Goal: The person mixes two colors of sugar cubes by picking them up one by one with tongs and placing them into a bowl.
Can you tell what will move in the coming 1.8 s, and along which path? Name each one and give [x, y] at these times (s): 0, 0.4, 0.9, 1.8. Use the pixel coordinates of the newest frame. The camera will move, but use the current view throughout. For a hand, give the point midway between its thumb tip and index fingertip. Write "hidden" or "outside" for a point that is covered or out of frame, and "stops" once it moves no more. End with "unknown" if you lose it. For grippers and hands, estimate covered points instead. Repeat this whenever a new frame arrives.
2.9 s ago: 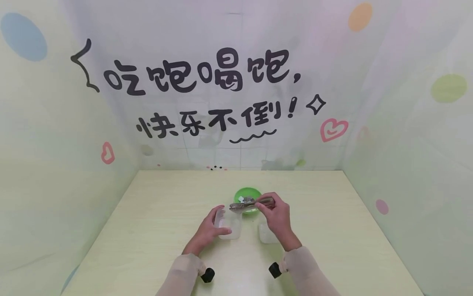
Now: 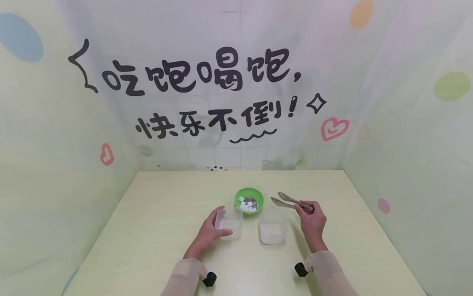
right hand: [292, 203] [291, 205] [290, 210] [288, 212]

